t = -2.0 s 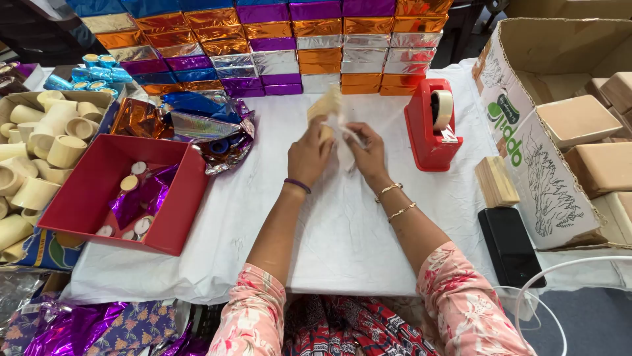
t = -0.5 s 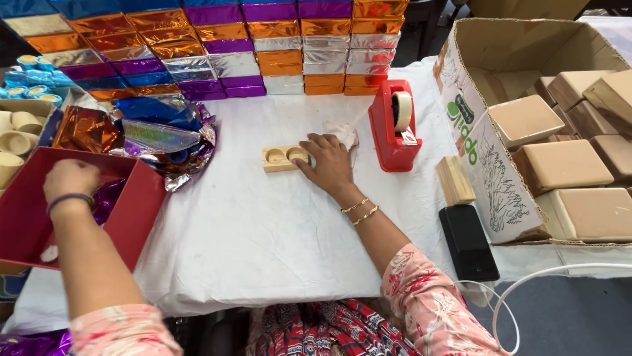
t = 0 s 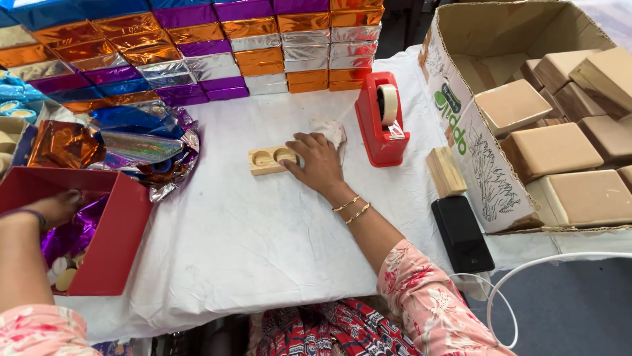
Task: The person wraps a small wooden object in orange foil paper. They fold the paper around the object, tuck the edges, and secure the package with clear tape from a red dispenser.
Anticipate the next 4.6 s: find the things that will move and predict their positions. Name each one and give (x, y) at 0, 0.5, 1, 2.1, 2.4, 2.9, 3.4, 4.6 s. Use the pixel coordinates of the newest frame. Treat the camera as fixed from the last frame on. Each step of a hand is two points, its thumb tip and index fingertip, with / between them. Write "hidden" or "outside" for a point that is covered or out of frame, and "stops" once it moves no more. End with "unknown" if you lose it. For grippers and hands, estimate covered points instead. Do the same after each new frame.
yellow tealight candle: hidden hidden hidden hidden (138, 185) (212, 170) (259, 161) hidden
yellow tealight candle: hidden hidden hidden hidden (111, 169) (249, 142) (233, 143) (280, 156)
left hand: (84, 201)/(79, 201) (70, 259)/(65, 258) (61, 237)/(18, 235) (37, 227)/(28, 227) (131, 167)/(120, 155) (268, 149)/(255, 136) (257, 151)/(239, 138) (279, 159)/(273, 147)

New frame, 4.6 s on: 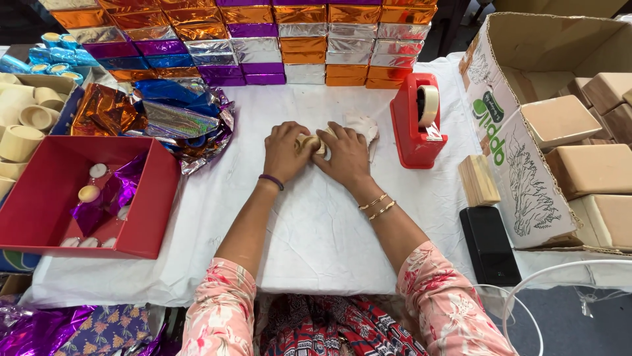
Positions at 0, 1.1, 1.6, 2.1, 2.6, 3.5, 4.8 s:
wooden candle holder with two holes: (309, 146) (305, 145) (306, 151) (316, 154) (314, 158) (313, 159) (322, 160)
flat wooden lid: hidden (336, 140) (312, 143) (316, 148) (313, 152) (313, 153) (322, 154)
orange and silver foil sheet: (178, 122) (178, 122) (178, 122) (178, 122) (178, 122) (177, 118) (159, 104)
blue-handled scissors: (193, 141) (193, 141) (193, 141) (193, 141) hidden hidden (189, 121)
left hand: (311, 146)/(307, 133) (300, 165)/(293, 130) (309, 163)/(304, 137) (309, 172)/(304, 145) (223, 123)/(224, 120) (204, 146)/(209, 131) (206, 133)/(206, 116)
right hand: (315, 158)/(319, 131) (335, 124)/(340, 118) (321, 141)/(323, 153) (319, 162)/(322, 136) (316, 154)/(320, 137) (318, 150)/(322, 139) (221, 125)/(207, 121)

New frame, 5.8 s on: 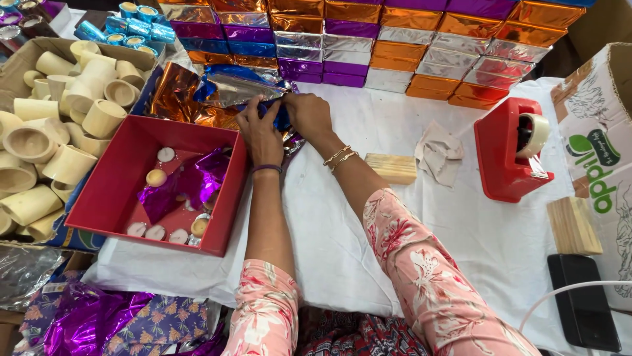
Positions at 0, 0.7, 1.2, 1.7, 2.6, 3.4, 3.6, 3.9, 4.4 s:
small whitish cloth: (438, 153) (438, 153) (438, 153) (460, 156) (469, 157) stops
orange and silver foil sheet: (242, 91) (304, 99) (366, 123) (360, 153) (404, 194) (424, 170) (420, 169) (417, 166) (373, 181)
orange and silver foil sheet: (240, 89) (305, 100) (369, 124) (363, 154) (418, 188) (430, 154) (426, 142) (423, 139) (440, 160)
blue-handled scissors: (269, 112) (245, 104) (261, 113) stops
left hand: (273, 129)/(280, 104) (283, 130)/(271, 105) (335, 144)/(335, 125) (376, 167)/(371, 151) (424, 205)/(421, 192) (390, 144)/(388, 145) (386, 139)/(376, 146) (379, 132)/(368, 138) (346, 169)/(334, 117)
right hand: (288, 104)/(284, 102) (341, 106)/(337, 102) (395, 158)/(407, 121) (455, 153)/(455, 140) (432, 210)/(419, 154) (469, 142)/(475, 123) (467, 142)/(473, 125) (461, 141)/(468, 125) (493, 130)/(506, 120)

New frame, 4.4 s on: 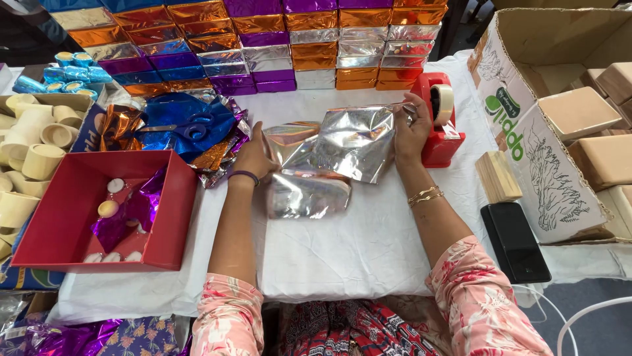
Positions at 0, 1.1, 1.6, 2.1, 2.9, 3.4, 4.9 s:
wooden candle holder with two holes: (320, 162) (320, 162) (320, 162) (326, 154) (344, 153) (359, 146) (359, 146)
flat wooden lid: (319, 157) (319, 157) (319, 157) (325, 149) (345, 148) (360, 141) (360, 141)
orange and silver foil sheet: (304, 173) (268, 195) (268, 195) (268, 195) (291, 171) (302, 178) (320, 189)
orange and silver foil sheet: (355, 141) (208, 71) (180, 128) (184, 134) stops
blue-handled scissors: (182, 129) hidden (225, 130) hidden hidden hidden hidden
left hand: (280, 167)/(258, 122) (233, 128)/(226, 129) (221, 125)/(196, 130) (254, 120)/(233, 107) (300, 149)/(295, 152) (309, 135)/(316, 140) (337, 166)/(329, 150)
right hand: (395, 105)/(403, 94) (238, 102)/(231, 89) (236, 141)/(226, 121) (321, 168)/(324, 132) (350, 167)/(358, 137) (338, 172)/(341, 149) (345, 164)/(354, 141)

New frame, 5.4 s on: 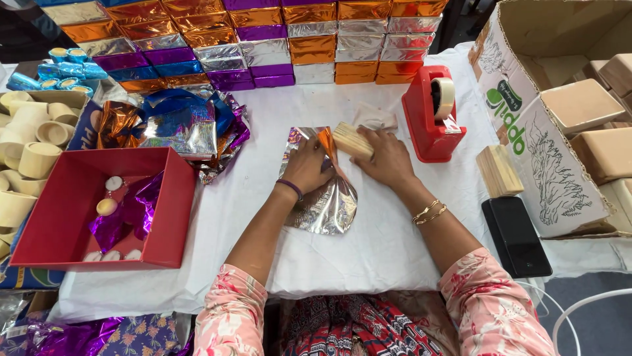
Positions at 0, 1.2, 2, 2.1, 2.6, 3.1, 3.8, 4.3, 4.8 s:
wooden candle holder with two holes: (354, 143) (322, 167) (329, 160) (334, 154) (338, 157) (337, 157) (335, 156) (338, 143) hidden
flat wooden lid: (354, 138) (322, 162) (329, 156) (334, 149) (338, 152) (337, 152) (335, 151) (337, 139) hidden
orange and silver foil sheet: (320, 184) (325, 180) (334, 161) (335, 161) (336, 168) (331, 169) (339, 161) (335, 141) (331, 143)
left hand: (333, 172)/(326, 143) (299, 132)/(306, 123) (326, 178)/(321, 148) (334, 172)/(326, 143) (338, 173)/(332, 141) (331, 151)/(334, 137) (342, 212)/(341, 195) (336, 149)/(332, 144) (317, 143)/(314, 124)
right hand: (356, 153)/(362, 126) (333, 178)/(327, 138) (383, 142)/(373, 117) (384, 141)/(378, 110) (379, 136)/(374, 110) (350, 210)/(334, 181) (357, 152)/(353, 137) (356, 162)/(353, 142) (369, 162)/(361, 130)

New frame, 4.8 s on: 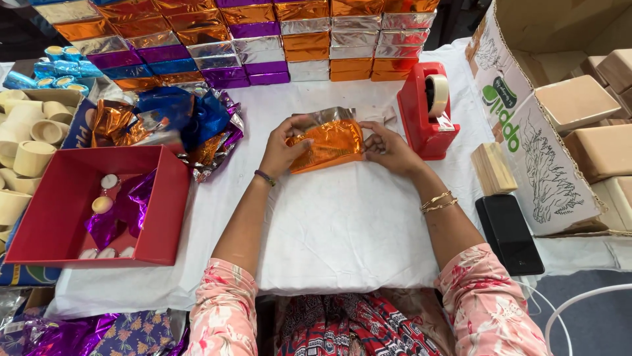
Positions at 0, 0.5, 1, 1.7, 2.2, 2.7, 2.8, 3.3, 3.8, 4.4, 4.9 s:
wooden candle holder with two holes: hidden hidden hidden hidden hidden (334, 179) (331, 181) (339, 181) (336, 164) (330, 161) hidden
flat wooden lid: hidden hidden hidden hidden hidden (334, 174) (331, 176) (339, 175) (336, 159) (330, 156) hidden
orange and silver foil sheet: (327, 140) (329, 140) (327, 142) (329, 144) (334, 146) (330, 162) (326, 175) (325, 173) (326, 160) (325, 144) (325, 156)
left hand: (313, 141)/(310, 122) (316, 134)/(314, 135) (321, 138)/(315, 131) (321, 154)/(319, 122) (325, 175)/(324, 121) (328, 182)/(332, 142) (324, 149)/(335, 139) (330, 194)/(344, 164) (332, 183)/(336, 152) (323, 195)/(333, 138) (312, 159)/(303, 160)
right hand: (365, 160)/(357, 128) (369, 161)/(357, 130) (355, 159)/(352, 130) (355, 143)/(355, 137) (352, 179)/(344, 127) (360, 147)/(349, 127) (357, 154)/(347, 127) (354, 150)/(339, 126) (354, 180)/(351, 158) (355, 161)/(351, 156) (361, 172)/(354, 131)

